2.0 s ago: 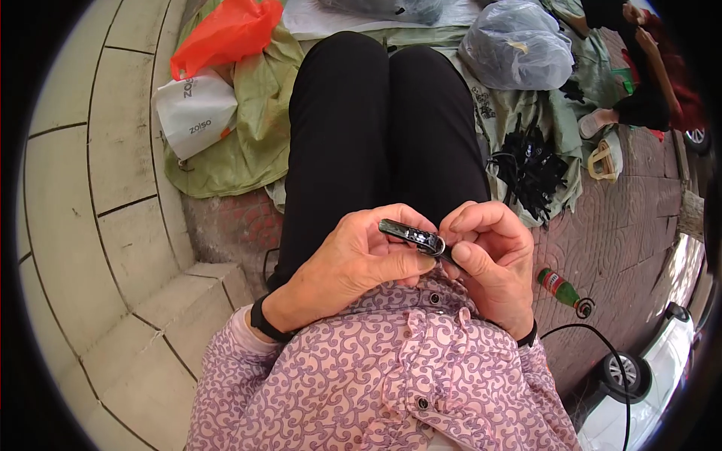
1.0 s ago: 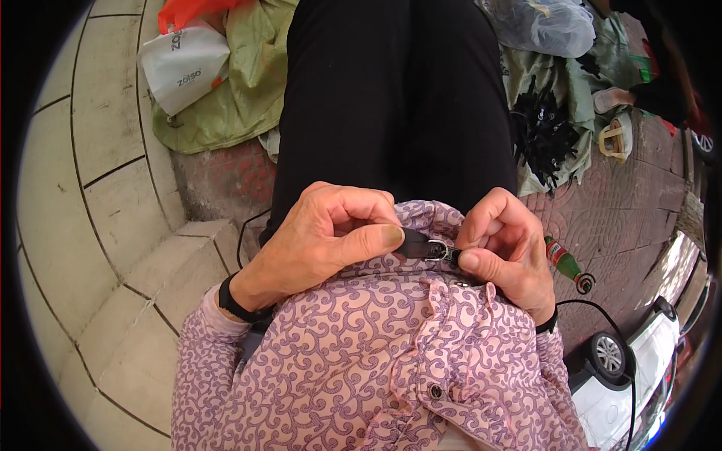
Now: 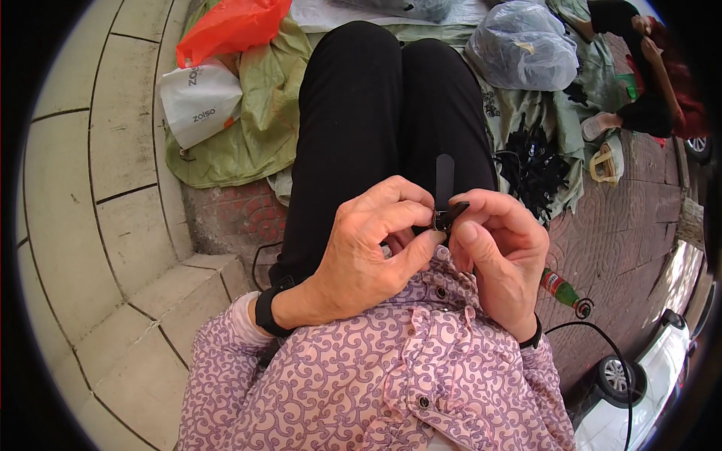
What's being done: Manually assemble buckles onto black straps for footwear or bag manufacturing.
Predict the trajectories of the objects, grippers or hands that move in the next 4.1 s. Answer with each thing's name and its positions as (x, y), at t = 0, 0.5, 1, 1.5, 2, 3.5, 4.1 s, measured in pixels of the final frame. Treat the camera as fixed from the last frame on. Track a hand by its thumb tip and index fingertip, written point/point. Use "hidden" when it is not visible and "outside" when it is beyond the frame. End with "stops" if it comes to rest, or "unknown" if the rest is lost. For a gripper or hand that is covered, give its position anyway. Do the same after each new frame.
black strap with metal buckle: (443, 207) (447, 214) (447, 218) (435, 215) (435, 225) hidden hidden
left hand: (431, 228)/(433, 220) (430, 232)/(428, 222) (426, 235)/(427, 228) (426, 241)/(430, 235) (431, 240)/(420, 242) (358, 168)/(369, 182) (328, 152)/(338, 170)
right hand: (464, 226)/(462, 198) (467, 227)/(465, 223) (462, 229)/(469, 223) (459, 211)/(461, 207) (450, 215)/(434, 197) (566, 184)/(570, 184) (440, 97)/(435, 89)

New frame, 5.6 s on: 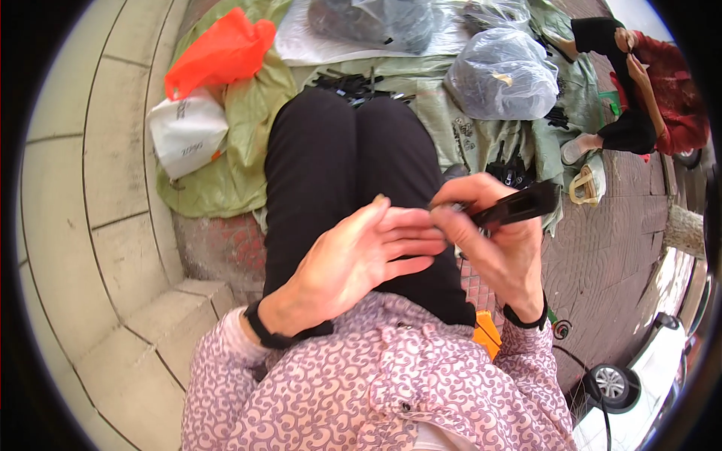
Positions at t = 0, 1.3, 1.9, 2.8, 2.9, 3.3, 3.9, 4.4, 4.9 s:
black strap: (513, 207) (373, 277) (379, 268) (399, 263) (399, 260) (400, 256) (420, 244) (417, 263) (422, 274)
small metal buckle: hidden hidden hidden (363, 252) (363, 250) (370, 241) (391, 257) (386, 249) (377, 244)
handful of metal buckles: hidden hidden (328, 270) (348, 248) (348, 247) (356, 241) (346, 259) (344, 247) (336, 245)
left hand: (378, 197)/(424, 221) (342, 258)/(359, 256) (365, 271)/(368, 275) (357, 249)/(380, 222) (357, 249)/(380, 220) (363, 245)/(389, 212) (378, 255)/(393, 244) (378, 253)/(377, 248) (368, 248)/(370, 229)
right hand: (442, 206)/(447, 195) (395, 278)/(384, 265) (389, 283)/(377, 255) (383, 264)/(385, 249) (383, 262)/(386, 246) (386, 255)/(385, 246) (402, 258)/(402, 261) (424, 231)/(406, 228) (413, 254)/(398, 241)

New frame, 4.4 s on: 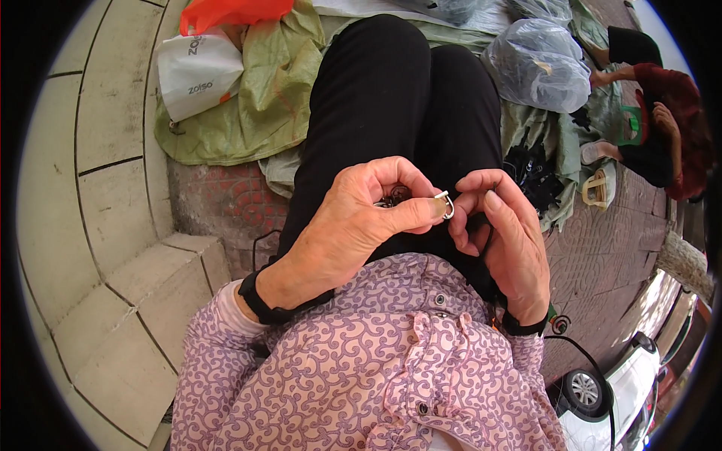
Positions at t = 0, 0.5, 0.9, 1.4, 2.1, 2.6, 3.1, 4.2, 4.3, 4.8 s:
black strap: (476, 225) (479, 240) (467, 225) (465, 229) (456, 224) (433, 280) (426, 317) (421, 321) (420, 321) (420, 315)
small metal buckle: (444, 205) (441, 196) (449, 200) (454, 211) (456, 223) (428, 280) (421, 316) (418, 321) (417, 321) (420, 314)
handful of metal buckles: (394, 197) (391, 191) (399, 195) (394, 204) (399, 213) hidden hidden hidden hidden hidden
left hand: (437, 208)/(433, 203) (434, 198)/(433, 178) (434, 197)/(447, 172) (439, 201)/(450, 184) (442, 215)/(442, 201) (413, 269)/(395, 292) (408, 312)/(391, 326) (403, 316)/(389, 332) (398, 314)/(385, 335) (401, 310)/(389, 332)
right hand: (491, 191)/(465, 186) (475, 214)/(453, 200) (475, 210)/(465, 210) (473, 219)/(463, 219) (447, 235)/(455, 203) (422, 290)/(434, 275) (409, 325)/(425, 311) (413, 334)/(422, 315) (412, 334)/(421, 315) (416, 329)/(422, 307)

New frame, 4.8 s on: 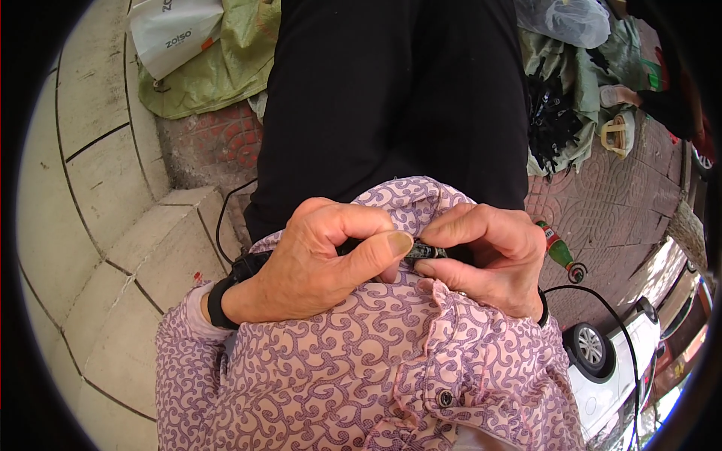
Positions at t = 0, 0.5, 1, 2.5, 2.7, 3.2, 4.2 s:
black strap: (429, 251) (471, 205) (467, 202) (461, 206) (468, 213) (474, 212) (473, 201)
small metal buckle: (430, 250) (473, 199) (465, 199) (464, 213) (473, 220) (477, 217) (476, 209)
handful of metal buckles: hidden (382, 174) (399, 162) (410, 174) (419, 179) (423, 163) (425, 156)
left hand: (405, 244)/(390, 273) (447, 193)/(447, 176) (458, 161)/(430, 171) (469, 187)/(449, 192) (477, 190)/(456, 198) (484, 163)/(458, 190) (487, 154)/(461, 177)
right hand: (424, 269)/(432, 241) (494, 189)/(455, 186) (468, 210)/(481, 187) (460, 229)/(476, 205) (463, 234)/(480, 212) (468, 231)/(485, 209) (467, 214)/(482, 200)

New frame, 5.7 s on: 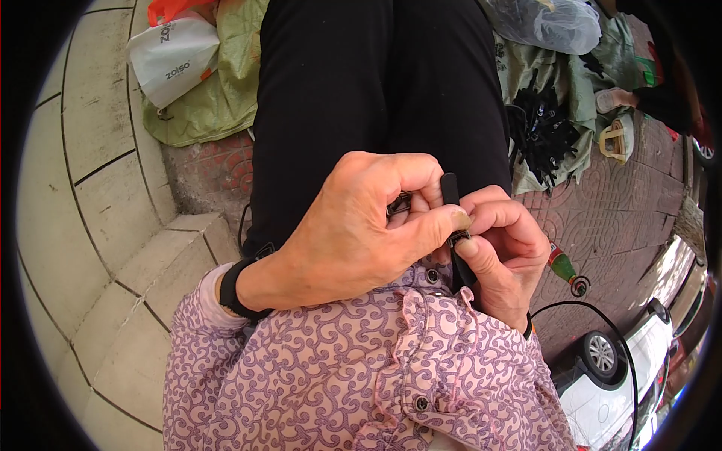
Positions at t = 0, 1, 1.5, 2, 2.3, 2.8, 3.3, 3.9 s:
black strap: (457, 235) (460, 238) (465, 263) (461, 247) (455, 254) (450, 243) (443, 241) (448, 251)
small metal buckle: (458, 237) (462, 241) (460, 233) (457, 225) (449, 230) (449, 225) stops
left hand: (458, 219)/(430, 223) (463, 210)/(435, 224) (466, 239)/(450, 231) (452, 234)/(438, 226) (441, 247)/(431, 232) (435, 232)/(420, 207) (429, 222)/(424, 203) (441, 233)/(438, 214)
right hand: (457, 242)/(467, 225) (457, 247)/(471, 233) (460, 241)/(474, 231) (460, 233)/(464, 220) (455, 242)/(464, 227) (464, 232)/(462, 208) (448, 239)/(451, 209) (450, 236)/(456, 219)

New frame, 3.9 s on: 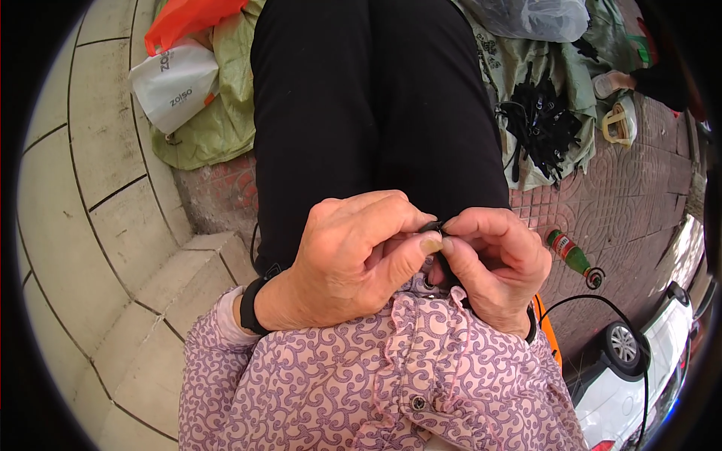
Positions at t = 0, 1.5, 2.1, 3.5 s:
black strap: (442, 255) (432, 248) (424, 233) (430, 208)
handful of metal buckles: hidden (371, 232) (368, 217) (397, 221)
left hand: (433, 238)/(428, 220) (423, 232)/(404, 229) (413, 209)/(399, 216) (430, 215)/(422, 195)
right hand: (445, 240)/(450, 223) (446, 287)/(450, 220) (443, 258)/(437, 213) (432, 238)/(457, 212)

